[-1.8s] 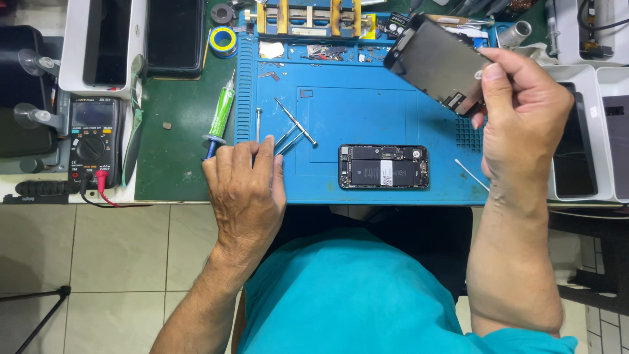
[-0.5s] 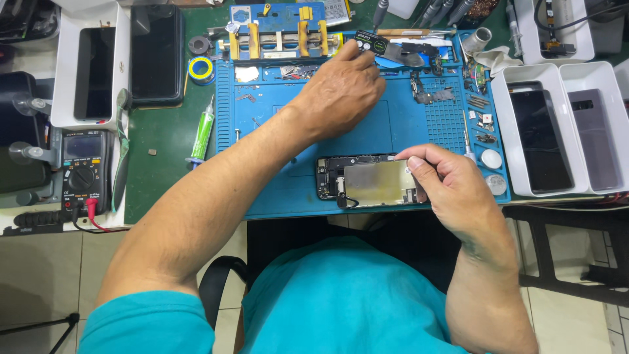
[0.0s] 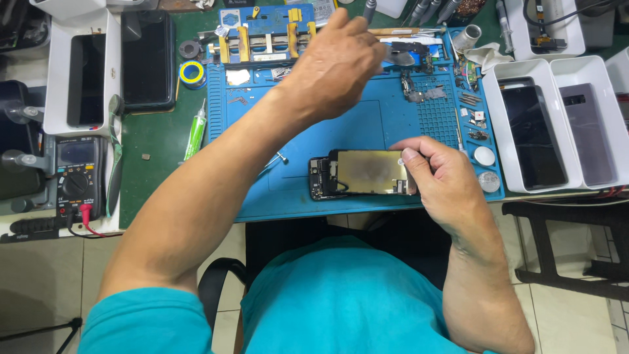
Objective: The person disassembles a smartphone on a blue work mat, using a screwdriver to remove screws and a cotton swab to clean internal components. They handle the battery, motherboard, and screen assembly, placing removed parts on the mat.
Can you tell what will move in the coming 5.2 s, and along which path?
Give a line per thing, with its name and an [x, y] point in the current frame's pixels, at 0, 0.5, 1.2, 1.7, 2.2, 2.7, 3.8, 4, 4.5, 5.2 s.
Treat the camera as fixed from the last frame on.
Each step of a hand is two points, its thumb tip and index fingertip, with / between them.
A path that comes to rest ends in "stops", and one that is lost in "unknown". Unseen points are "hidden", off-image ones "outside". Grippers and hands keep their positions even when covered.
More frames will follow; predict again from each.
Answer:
phone screen assembly: [374, 172] [329, 118] [328, 126] stops
black L-shaped flex cable: [418, 93] [418, 93] [418, 93] [418, 93] [419, 92] [387, 86] [336, 93] stops
long metal tweezers: hidden [260, 164] [218, 145] [206, 168] stops
left hand: [378, 63]/[370, 68] [247, 182]/[236, 180] [211, 161]/[203, 166] [258, 157]/[249, 151] [260, 159]/[257, 150] [262, 160]/[257, 150] [331, 204]/[306, 155] [331, 201]/[306, 155] [333, 199]/[310, 155] [336, 200]/[314, 155]
right hand: [405, 152]/[389, 150] [366, 94]/[351, 90] [359, 106]/[344, 102] [390, 109]/[390, 94] [443, 88]/[443, 75] [419, 83]/[415, 78] [394, 112]/[378, 109] [414, 107]/[385, 110] [469, 143]/[465, 130] [462, 162]/[469, 151]

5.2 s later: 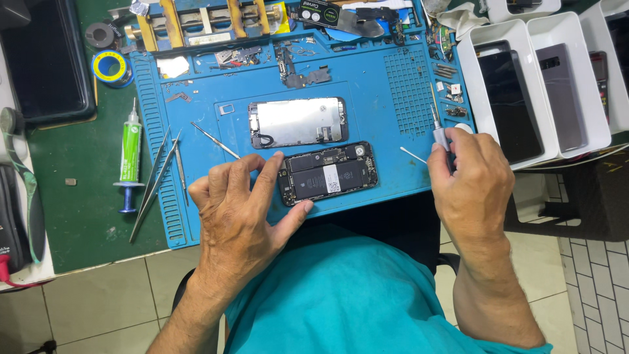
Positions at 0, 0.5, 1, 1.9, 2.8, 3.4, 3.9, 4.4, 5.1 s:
silver precision screwdriver with thick handle: [441, 139] [439, 141] [454, 121] [459, 120] [467, 128] [463, 124] [438, 99] [462, 100] [412, 146]
left hand: [310, 204]/[279, 158] [355, 158]/[350, 143] [383, 103]/[367, 97] [393, 109]/[380, 106] [404, 98]/[387, 91] [386, 97]/[380, 94] [402, 96]/[390, 96] [399, 98]/[383, 95] [297, 176]/[282, 174]
right hand: [440, 143]/[447, 131] [437, 141]/[442, 130] [459, 122]/[456, 111] [455, 119]/[455, 108] [468, 129]/[463, 120] [466, 122]/[460, 117] [436, 96]/[430, 92] [464, 99]/[459, 88] [401, 145]/[427, 107]

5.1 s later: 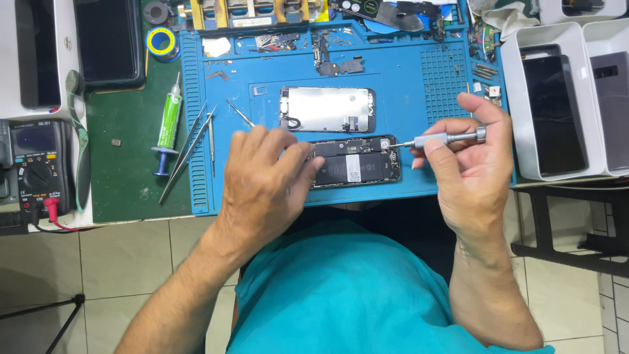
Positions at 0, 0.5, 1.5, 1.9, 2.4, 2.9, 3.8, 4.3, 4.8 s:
silver precision screwdriver with thick handle: [440, 140] [402, 124] [398, 116] [400, 116] [444, 135] [412, 168] [406, 168] [415, 164] [438, 126]
black phone battery with white label: [352, 168] [352, 168] [352, 168] [352, 168] [352, 168] [366, 168] [363, 170] [259, 154] [231, 164]
left hand: [321, 157]/[306, 153] [327, 177]/[304, 146] [326, 181]/[300, 146] [332, 174]/[325, 147] [355, 146]/[350, 148] [354, 148]/[353, 151] [366, 166]/[347, 150] [238, 172]/[240, 157] [237, 183]/[212, 159]
right hand: [429, 138]/[461, 101] [403, 119]/[416, 101] [404, 111]/[407, 99] [404, 109]/[407, 97] [454, 128]/[456, 97] [388, 187]/[387, 141] [386, 182]/[386, 162] [387, 173]/[388, 151] [421, 121]/[423, 91]

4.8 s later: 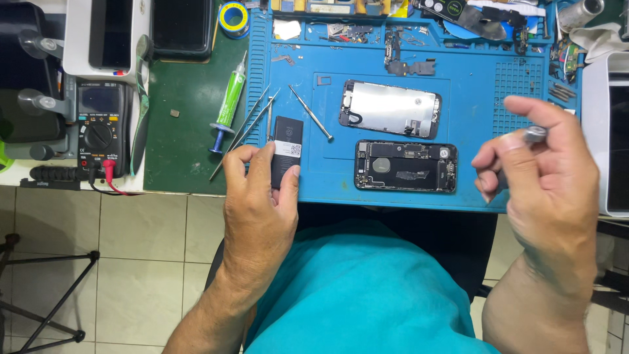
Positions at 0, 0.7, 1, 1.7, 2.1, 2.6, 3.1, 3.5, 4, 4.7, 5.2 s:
silver precision screwdriver with thick handle: [521, 144] [476, 156] [467, 138] [414, 140] [415, 138] [412, 140] [415, 134] [419, 145] [421, 149] [413, 156] [402, 164]
black phone battery with white label: [287, 151] [285, 132] stops
left hand: [294, 171]/[274, 144] [371, 182]/[357, 140] [370, 188]/[357, 140] [371, 191]/[354, 138] stops
right hand: [504, 136]/[510, 105] [458, 161]/[494, 125] [444, 140]/[495, 102] [417, 139]/[425, 113] [418, 136]/[428, 112] [412, 139]/[424, 110] [421, 132]/[417, 114] [425, 141]/[428, 117] [424, 144]/[429, 118] [404, 150]/[431, 89] [393, 159]/[424, 89]

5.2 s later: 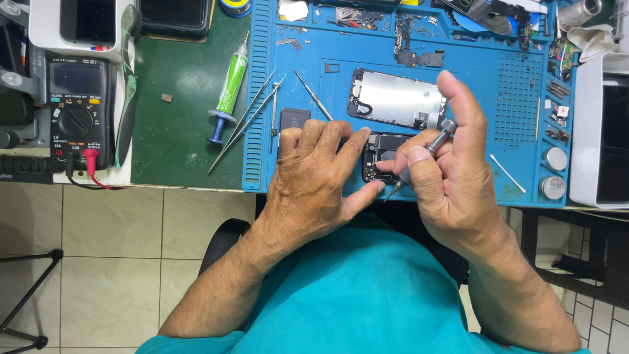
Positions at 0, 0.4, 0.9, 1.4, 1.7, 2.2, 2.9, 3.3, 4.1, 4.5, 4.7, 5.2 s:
silver precision screwdriver with thick handle: [423, 157] [399, 151] [412, 120] [402, 202] [410, 204] [491, 149] [467, 157] [528, 143] [496, 136] [492, 135] [474, 139] [466, 143]
left hand: [382, 187]/[364, 133] [375, 187]/[366, 133] [373, 186]/[364, 134] [372, 187]/[369, 131] [374, 186]/[369, 130] [373, 175]/[371, 130] [399, 150]/[396, 133] [406, 154]/[402, 139] [412, 161]/[405, 137] stops
right hand: [415, 151]/[448, 79] [387, 145]/[402, 62] [403, 103]/[404, 36] [404, 189]/[375, 170] [421, 196]/[383, 170] [468, 142]/[457, 130] [451, 155]/[452, 136] [555, 134]/[503, 124] [468, 142]/[522, 98] [463, 142]/[515, 99] [438, 146]/[469, 133] [452, 155]/[456, 106]

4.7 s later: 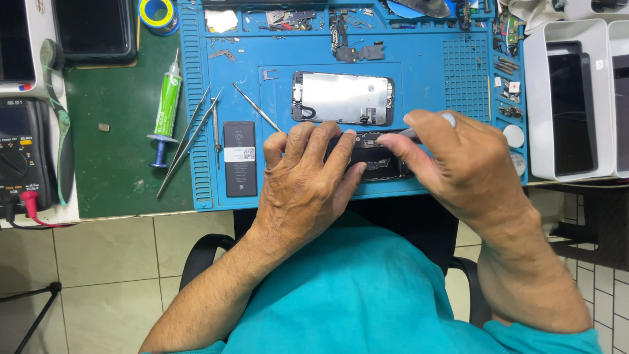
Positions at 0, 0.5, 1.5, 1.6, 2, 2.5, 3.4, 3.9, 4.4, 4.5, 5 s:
silver precision screwdriver with thick handle: [418, 131] [408, 137] [426, 127] [429, 126] [426, 126] [399, 137] [424, 128] [516, 136] [511, 140] [512, 139] [503, 155]
left hand: [360, 162]/[350, 138] [360, 161]/[348, 137] [362, 162]/[351, 136] [360, 162]/[351, 136] [360, 162]/[351, 137] [362, 161]/[350, 136] [361, 163]/[352, 136] [405, 175]/[404, 139] [451, 156]/[466, 120] [450, 155]/[466, 120] [377, 148]/[386, 122]
right hand: [385, 142]/[412, 126] [399, 150]/[390, 102] [410, 136]/[419, 103] [410, 136]/[422, 100] [408, 136]/[418, 103] [392, 157]/[391, 128] [423, 136]/[419, 118] [504, 126]/[518, 127] [499, 128]/[513, 128] [500, 129]/[515, 128] [489, 151]/[526, 132]

